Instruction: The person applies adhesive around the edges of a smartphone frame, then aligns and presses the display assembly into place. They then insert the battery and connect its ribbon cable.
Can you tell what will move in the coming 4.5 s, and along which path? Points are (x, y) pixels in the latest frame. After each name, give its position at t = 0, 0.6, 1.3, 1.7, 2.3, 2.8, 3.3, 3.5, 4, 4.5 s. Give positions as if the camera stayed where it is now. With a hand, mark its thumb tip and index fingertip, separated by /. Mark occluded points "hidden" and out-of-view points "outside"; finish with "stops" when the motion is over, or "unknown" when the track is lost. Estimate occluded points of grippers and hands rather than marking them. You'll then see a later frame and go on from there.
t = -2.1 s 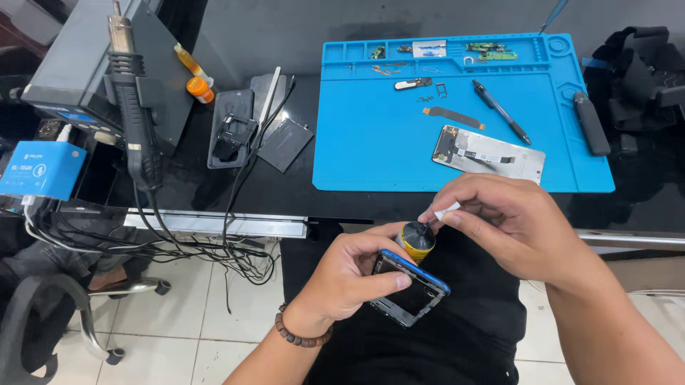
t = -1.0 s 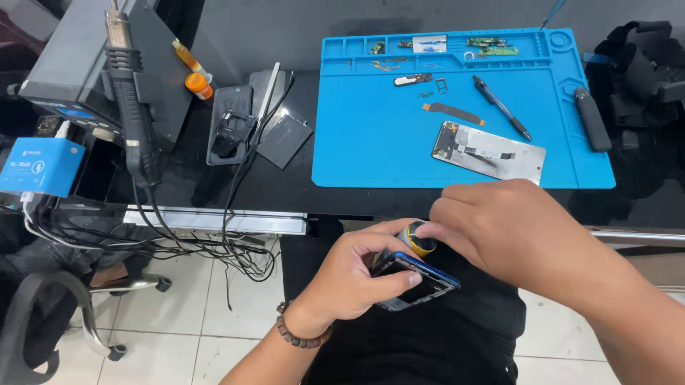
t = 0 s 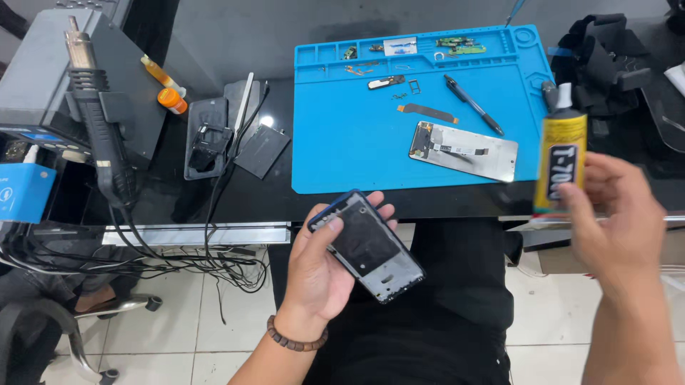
yellow T-7000 glue tube: (561, 163) (581, 157) (552, 161) stops
small white glue cap: (564, 96) (558, 107) (544, 113) stops
blue smartphone frame: (365, 246) (349, 253) (359, 247) (354, 253) (328, 263) (323, 268) (323, 269) (322, 270) (321, 268) (333, 270)
left hand: (341, 219)/(336, 228) (280, 217)/(333, 199) (276, 228)/(331, 190) (307, 251)/(322, 198) (281, 256)/(313, 198) (277, 261)/(310, 207) (279, 261)/(306, 207) (277, 262)/(312, 210) (354, 301)/(326, 253) (364, 307)/(340, 262)
right hand: (564, 187)/(586, 159) (596, 178)/(620, 153) (442, 234)/(387, 232) (450, 241)/(388, 236) (489, 187)/(508, 133) (483, 194)/(503, 138) (493, 182)/(517, 126) (492, 181)/(519, 124) (493, 177)/(515, 124) (493, 178)/(513, 130)

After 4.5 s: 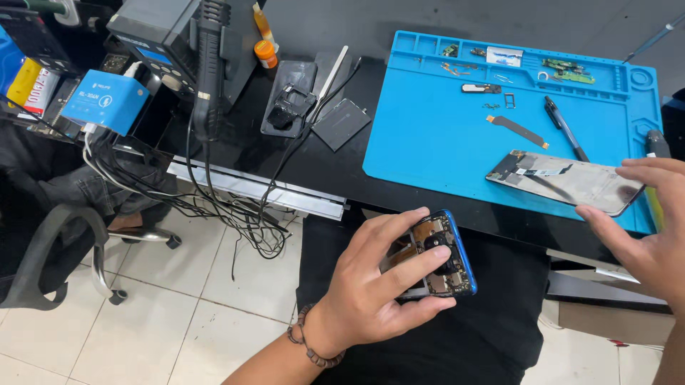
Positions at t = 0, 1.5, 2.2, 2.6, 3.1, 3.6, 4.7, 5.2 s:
blue smartphone frame: (428, 258) (394, 262) (386, 258) (375, 243) (376, 241) (400, 250) (430, 257) (426, 251)
phone display assembly: (565, 182) (536, 142) (501, 121) (490, 118) (561, 156) (504, 253) (460, 260) (450, 257)
left hand: (451, 302)/(443, 252) (365, 239)/(383, 201) (356, 235)/(373, 197) (339, 221)/(365, 185) (339, 228)/(354, 185) (373, 251)/(362, 203) (432, 278)/(404, 217) (434, 279)/(404, 217)
right hand: (581, 213)/(621, 169) (537, 148)/(564, 82) (498, 121)/(524, 64) (472, 125)/(472, 93) (580, 160)/(529, 124) (499, 277)/(484, 213) (452, 289)/(455, 220) (443, 296)/(453, 217)

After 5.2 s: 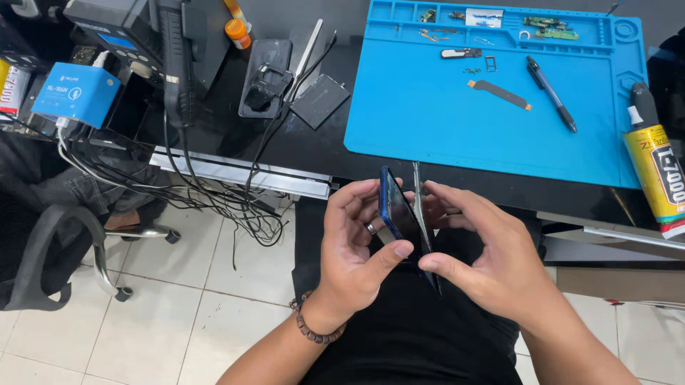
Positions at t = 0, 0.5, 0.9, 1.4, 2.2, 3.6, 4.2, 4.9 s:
blue smartphone frame: (399, 219) (396, 215) (397, 212) (398, 208) (392, 213) (410, 243) (427, 249) (424, 247)
phone display assembly: (423, 222) (415, 219) (411, 217) (406, 210) (400, 214) (415, 252) (431, 262) (427, 258)
left hand: (408, 246)/(376, 187) (409, 246)/(374, 185) (411, 249)/(375, 184) (411, 252)/(380, 188) (407, 254)/(386, 191) (395, 240)/(404, 215) (416, 249)/(426, 227) (406, 245)/(425, 228)
right hand: (419, 263)/(428, 184) (417, 266)/(426, 187) (414, 270)/(424, 191) (412, 279)/(422, 199) (402, 280)/(407, 210) (443, 241)/(446, 245) (449, 235)/(447, 227) (445, 239)/(447, 230)

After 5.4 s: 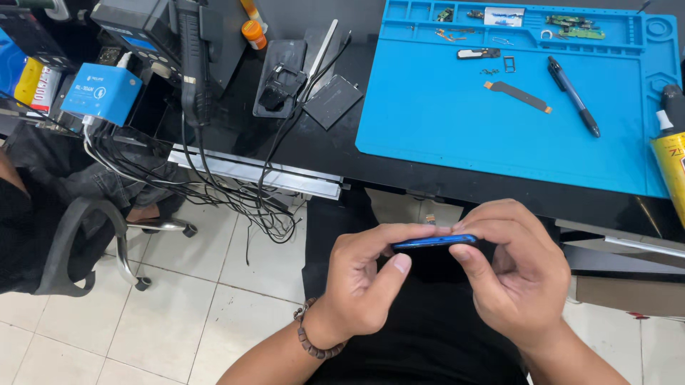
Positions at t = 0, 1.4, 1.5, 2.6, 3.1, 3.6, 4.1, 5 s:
blue smartphone frame: (433, 250) (428, 241) (428, 239) (427, 239) (428, 251) (431, 253) (463, 256) (443, 283)
phone display assembly: (435, 262) hidden hidden hidden hidden hidden (461, 265) (445, 293)
left hand: (408, 254)/(436, 229) (409, 242)/(406, 236) (407, 240)/(404, 237) (406, 230)/(400, 235) (392, 237)/(388, 248) (353, 226)/(348, 231) (265, 187)/(284, 200) (425, 294)/(429, 272)
right hand: (457, 243)/(459, 234) (445, 255)/(452, 244) (442, 251)/(453, 243) (439, 254)/(447, 243) (438, 264)/(445, 248) (440, 263)/(448, 250) (488, 257)/(488, 245) (475, 280)/(471, 263)

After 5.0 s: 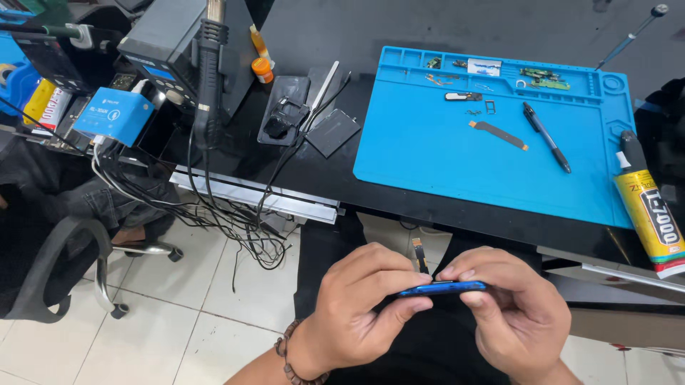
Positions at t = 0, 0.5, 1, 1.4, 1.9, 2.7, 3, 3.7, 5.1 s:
blue smartphone frame: (441, 293) (432, 285) (399, 252) (401, 255) (395, 240) (405, 235) (411, 248) (432, 274) (388, 249)
phone display assembly: (443, 302) (434, 293) (397, 255) (399, 258) (395, 241) (405, 236) (411, 252) (433, 286) hidden
left hand: (427, 300)/(429, 281) (408, 271)/(409, 263) (336, 237)/(338, 227) (351, 248)/(344, 235) (352, 230)/(346, 229) (367, 241)/(358, 209) (381, 258)/(380, 229) (420, 282)/(429, 261) (389, 282)/(364, 207)
right hand: (469, 291)/(465, 277) (470, 296)/(456, 239) (443, 280)/(437, 276) (453, 278)/(447, 277) (436, 280)/(439, 236) (451, 267)/(451, 235) (462, 255)/(476, 211) (447, 267)/(443, 258) (445, 276)/(436, 265)

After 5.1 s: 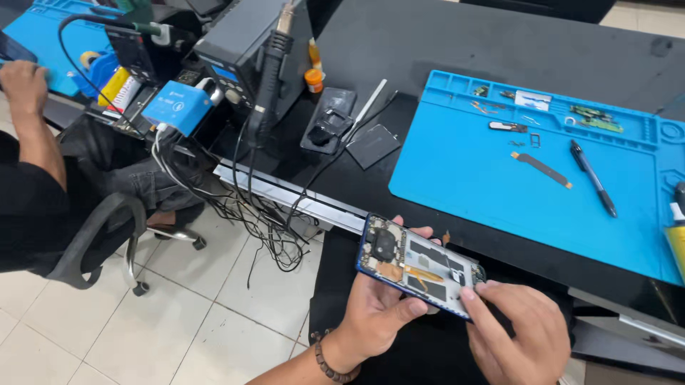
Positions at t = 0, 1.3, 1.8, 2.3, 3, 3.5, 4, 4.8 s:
blue smartphone frame: (420, 267) (446, 303) (444, 304) (446, 304) (441, 289) (434, 271) (408, 268) (382, 257)
left hand: (421, 299)/(401, 223) (453, 352)/(422, 242) (449, 357)/(421, 243) (444, 354)/(424, 242) (441, 323)/(419, 221) (431, 290)/(430, 244) (416, 266)/(401, 236) (380, 256)/(367, 224)
right hand: (473, 303)/(466, 291) (454, 306)/(458, 293) (454, 308)/(456, 290) (457, 305)/(453, 293) (466, 295)/(453, 271) (468, 292)/(464, 259) (435, 300)/(441, 271) (474, 209)/(478, 190)

